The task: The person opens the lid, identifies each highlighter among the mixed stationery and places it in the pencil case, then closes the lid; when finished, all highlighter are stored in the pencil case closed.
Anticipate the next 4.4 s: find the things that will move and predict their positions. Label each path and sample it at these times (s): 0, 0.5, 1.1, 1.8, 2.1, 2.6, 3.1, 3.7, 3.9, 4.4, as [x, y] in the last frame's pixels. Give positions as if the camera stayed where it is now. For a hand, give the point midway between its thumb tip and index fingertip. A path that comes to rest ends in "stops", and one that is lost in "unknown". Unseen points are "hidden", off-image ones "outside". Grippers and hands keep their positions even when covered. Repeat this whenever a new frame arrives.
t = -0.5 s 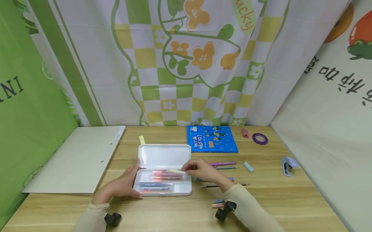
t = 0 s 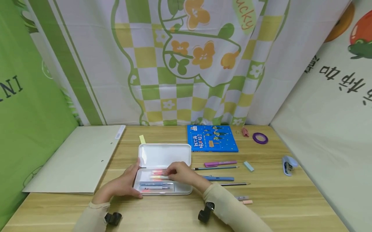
light blue highlighter: [242, 198] [242, 198] [242, 198] [229, 199] [225, 194] [185, 179] [155, 185] [155, 187] stops
right hand: [169, 175] [177, 172] [218, 186] [230, 196] [226, 191] [189, 178] [157, 183] [158, 184] [168, 175] [207, 175]

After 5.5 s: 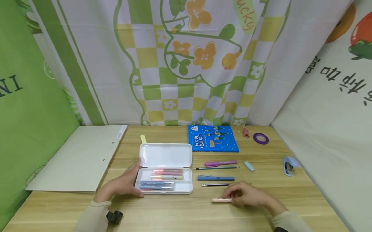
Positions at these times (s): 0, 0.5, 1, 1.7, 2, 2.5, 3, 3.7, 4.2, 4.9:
white hinged pencil case: [165, 169] [165, 169] [165, 169] [165, 169] [165, 169] [165, 169] [165, 169] [163, 179] stops
peach highlighter: [229, 200] [208, 179] [171, 166] [165, 170] [168, 170] [168, 170] [168, 170] hidden hidden hidden
right hand: [229, 199] [209, 178] [174, 166] [168, 168] [174, 164] [198, 160] [195, 148] [187, 172] [186, 178] [186, 178]

